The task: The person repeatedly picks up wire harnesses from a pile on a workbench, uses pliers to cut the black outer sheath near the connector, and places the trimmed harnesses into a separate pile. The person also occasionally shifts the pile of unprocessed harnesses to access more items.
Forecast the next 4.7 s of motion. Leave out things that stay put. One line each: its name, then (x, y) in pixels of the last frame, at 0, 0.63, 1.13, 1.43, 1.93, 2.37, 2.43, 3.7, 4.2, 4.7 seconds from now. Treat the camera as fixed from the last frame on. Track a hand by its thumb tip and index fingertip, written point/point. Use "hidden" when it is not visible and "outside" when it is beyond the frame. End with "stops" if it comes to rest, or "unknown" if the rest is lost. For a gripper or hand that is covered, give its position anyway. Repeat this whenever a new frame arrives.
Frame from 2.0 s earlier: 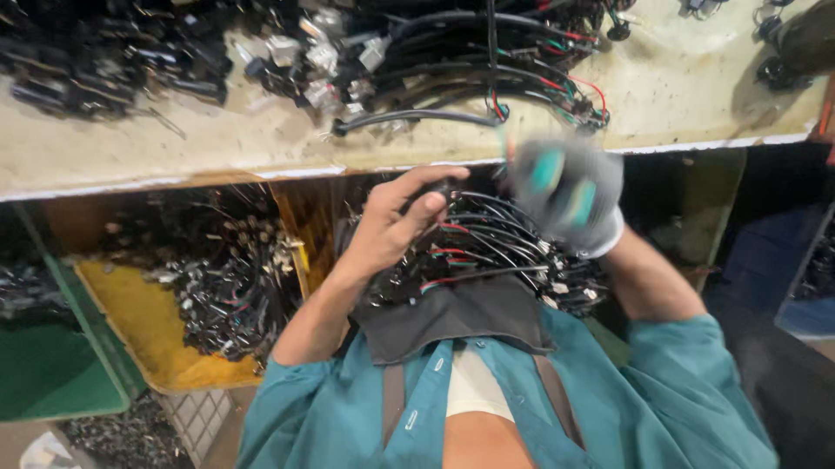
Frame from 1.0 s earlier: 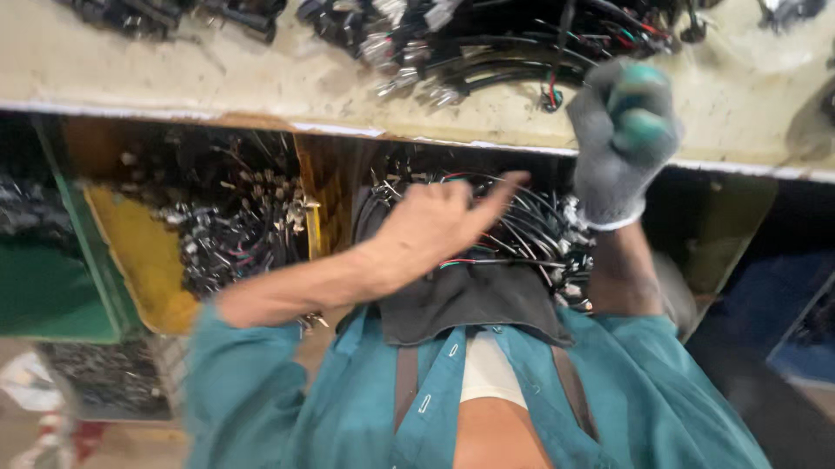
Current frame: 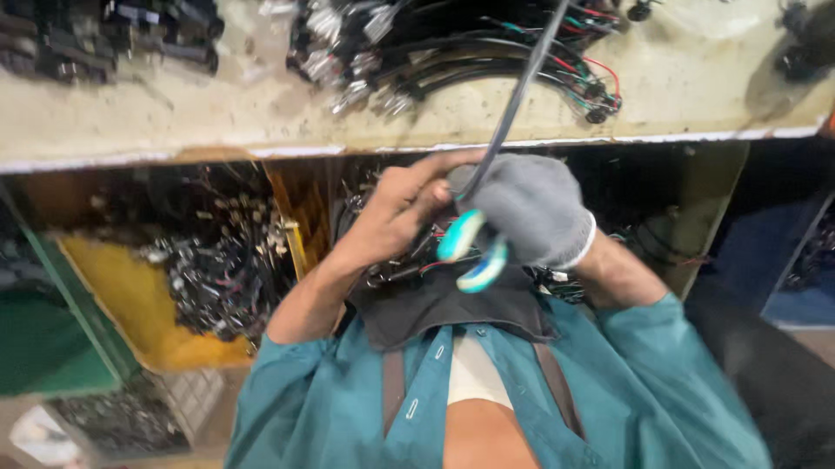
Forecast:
teal-handled pliers: (475, 245) (632, 149) (577, 136) (552, 130) (518, 122) (504, 130) (525, 118) (522, 54) (562, 31) (610, 3)
black wire harness: (524, 81) (500, 86) (521, 237) hidden hidden hidden hidden hidden hidden hidden
black wire harness: hidden hidden hidden hidden (475, 14) (469, 15) (481, 14) (462, 118) (515, 251) hidden
black ignition lock barrel: (441, 193) (458, 207) (422, 248) hidden hidden hidden hidden hidden hidden hidden
black ignition lock barrel: hidden hidden hidden hidden (264, 47) (329, 133) (391, 160) (495, 244) (424, 269) hidden
left hand: (446, 185)/(472, 158) (478, 214)/(483, 178) (431, 264)/(439, 238) (413, 234)/(422, 215) (276, 56)/(245, 9) (338, 144)/(336, 96) (387, 166)/(392, 126) (508, 260)/(509, 244) (423, 306)/(445, 271) outside
right hand: (476, 236)/(467, 196) (561, 173)/(565, 170) unknown

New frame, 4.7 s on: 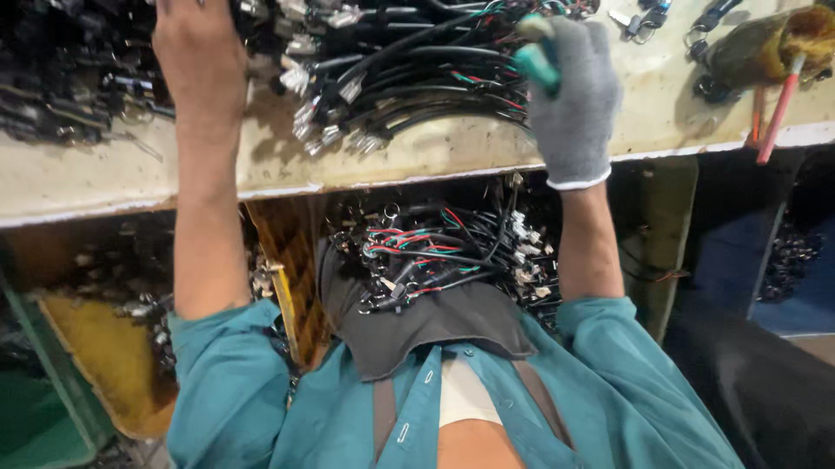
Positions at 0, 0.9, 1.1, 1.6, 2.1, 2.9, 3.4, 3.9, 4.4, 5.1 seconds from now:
teal-handled pliers: (539, 55) (469, 140) (467, 261) (585, 207) (429, 266) (473, 207) (481, 193) (478, 137) (472, 247) (565, 200)
black wire harness: hidden (500, 231) (441, 193) (355, 185) (283, 201) (376, 257) (453, 282) (451, 283) hidden hidden
black wire harness: hidden hidden hidden hidden hidden hidden (418, 101) (423, 106) (384, 142) (383, 148)
black ignition lock barrel: hidden (419, 211) (422, 214) (416, 235) (383, 250) (425, 247) hidden hidden hidden hidden
left hand: (206, 9)/outside (424, 221)/(431, 199) (423, 218)/(439, 207) (427, 235)/(434, 215) (373, 262)/(372, 219) (461, 260)/(438, 250) (389, 296)/(383, 270) unknown
right hand: (525, 61)/(546, 35) (466, 140)/(469, 126) (449, 228)/(449, 221) (481, 219)/(488, 203) (418, 262)/(420, 247) (457, 230)/(452, 193) (466, 175)/(477, 149) (468, 152)/(463, 132) (439, 252)/(434, 238) (449, 212)/(452, 206)

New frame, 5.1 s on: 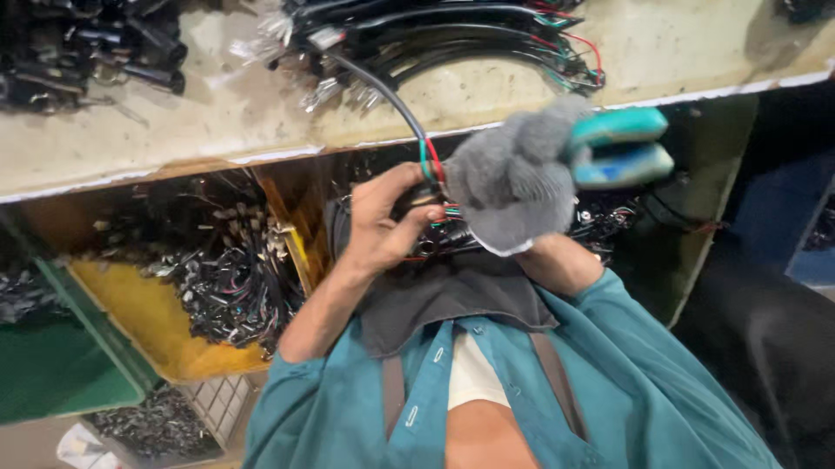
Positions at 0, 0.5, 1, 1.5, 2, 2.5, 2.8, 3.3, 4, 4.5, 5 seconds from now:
teal-handled pliers: (603, 149) (453, 63) (545, 54) (476, 110) (555, 159) (564, 159) (615, 134) (530, 135) (461, 136) (536, 102) (482, 140)
black wire harness: (389, 94) (374, 94) (516, 240) hidden hidden hidden hidden hidden hidden hidden hidden
black wire harness: hidden hidden hidden (406, 63) (413, 93) (393, 98) (390, 104) (504, 238) hidden hidden hidden
black wire harness: hidden hidden hidden hidden hidden hidden hidden hidden (385, 102) (419, 105) (374, 104)
black ignition lock barrel: hidden hidden hidden hidden (427, 171) (429, 189) (435, 209) (423, 233) hidden hidden hidden
black ignition lock barrel: hidden hidden hidden hidden hidden hidden hidden hidden hidden (394, 168) (424, 178)
left hand: (444, 213)/(440, 174) (429, 197)/(424, 166) (414, 256)/(420, 218) outside (442, 199)/(453, 153) (453, 198)/(452, 162) (465, 215)/(460, 166) (420, 286)/(426, 246) (182, 23)/outside (405, 194)/(396, 139) (423, 184)/(429, 157)
right hand: (466, 166)/(469, 159) (443, 128)/(446, 117) (525, 59)/(562, 10) (498, 118)/(499, 102) (483, 156)/(492, 161) (493, 168)/(496, 163) (499, 159)/(497, 151) unknown

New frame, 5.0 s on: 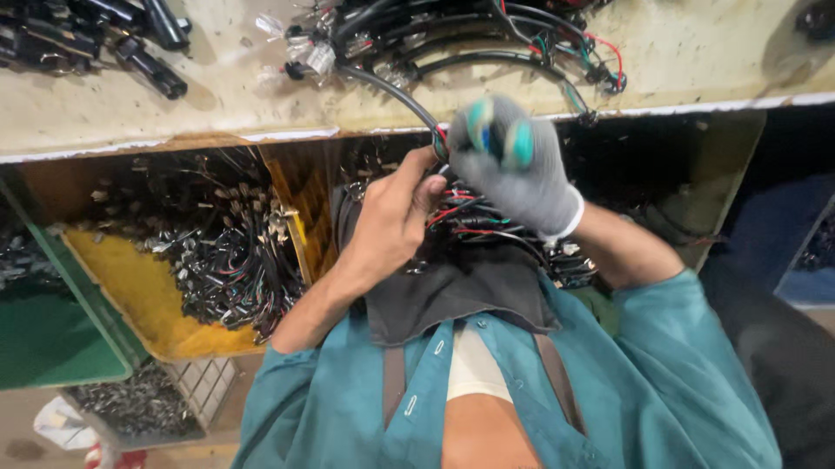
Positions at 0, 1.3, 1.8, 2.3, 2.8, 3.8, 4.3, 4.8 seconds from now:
teal-handled pliers: (500, 134) (496, 110) (492, 121) (498, 194) (687, 181) (469, 121) (483, 76) (550, 119)
black wire harness: hidden (436, 18) (448, 19) (456, 51) (435, 62) hidden hidden hidden
black wire harness: hidden hidden hidden hidden hidden (468, 5) outside (445, 24)
black ignition lock barrel: hidden hidden (428, 153) (431, 176) (427, 181) hidden hidden hidden
right hand: (456, 166)/(460, 155) (512, 120)/(506, 83) (511, 122)/(504, 98) (469, 183)/(467, 175) (570, 172)/(554, 197) (468, 117)/(477, 102) (472, 81)/(480, 55) (547, 106)/(540, 88)

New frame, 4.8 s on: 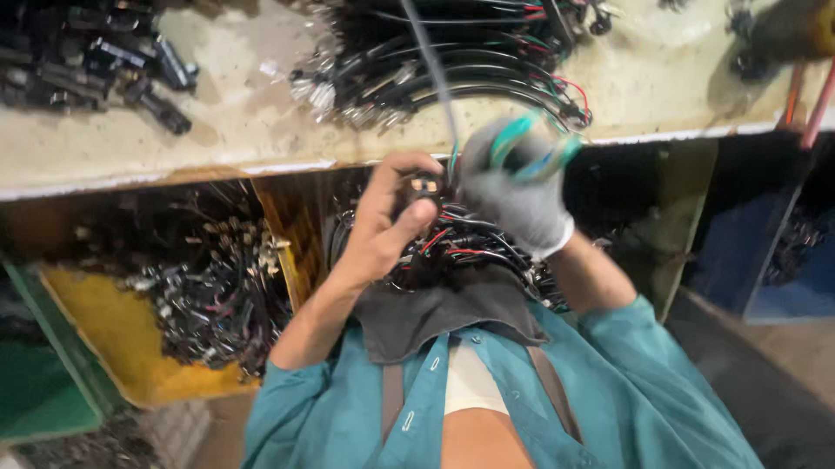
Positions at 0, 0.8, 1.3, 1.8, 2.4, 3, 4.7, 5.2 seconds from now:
teal-handled pliers: (531, 147) (572, 103) (558, 78) (480, 142) (459, 244) (510, 178) (460, 147) (488, 122)
black wire harness: (433, 68) (426, 90) (492, 257) hidden hidden hidden hidden hidden
black wire harness: hidden hidden hidden (454, 60) (456, 99) (476, 94) (466, 282) (466, 282)
black wire harness: hidden hidden hidden hidden hidden hidden (419, 62) (417, 102)
black ignition lock barrel: (417, 191) (414, 213) (407, 279) hidden hidden hidden hidden hidden
black ignition lock barrel: hidden hidden hidden hidden (430, 207) (437, 195) (397, 305) (397, 305)
left hand: (427, 204)/(431, 172) (441, 233)/(440, 189) (401, 235)/(413, 207) unknown
right hand: (528, 136)/(520, 121) (494, 131)/(498, 148) (566, 81)/(582, 52) (499, 146)/(504, 127) (469, 216)/(456, 189) (476, 176)/(480, 158) (485, 158)/(484, 136) (488, 124)/(492, 107)

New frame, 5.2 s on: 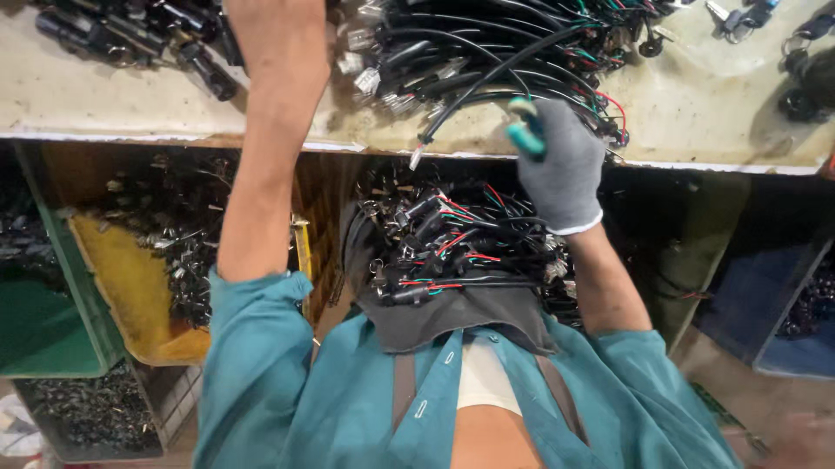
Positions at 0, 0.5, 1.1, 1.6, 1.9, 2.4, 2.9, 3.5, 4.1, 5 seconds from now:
teal-handled pliers: (524, 128) (605, 140) (569, 163) (544, 209) (671, 218) (646, 244) (652, 124) (579, 58) (619, 125) (544, 69)
black wire harness: (457, 99) (465, 66) (452, 79) (425, 116) (405, 131) (366, 156) (387, 147) (521, 298) hidden hidden
black ignition lock barrel: hidden (379, 242) (405, 275) (462, 204) (459, 217) (446, 258) (455, 243) (436, 259) hidden hidden
right hand: (524, 130)/(531, 113) (523, 177)/(538, 149) (510, 195)/(518, 181) (509, 198)/(515, 197) (585, 215)/(574, 235) (579, 249)/(561, 257) (598, 184)/(585, 194) (572, 46)/(584, 21) (600, 76)/(623, 55) (539, 67)/(554, 53)

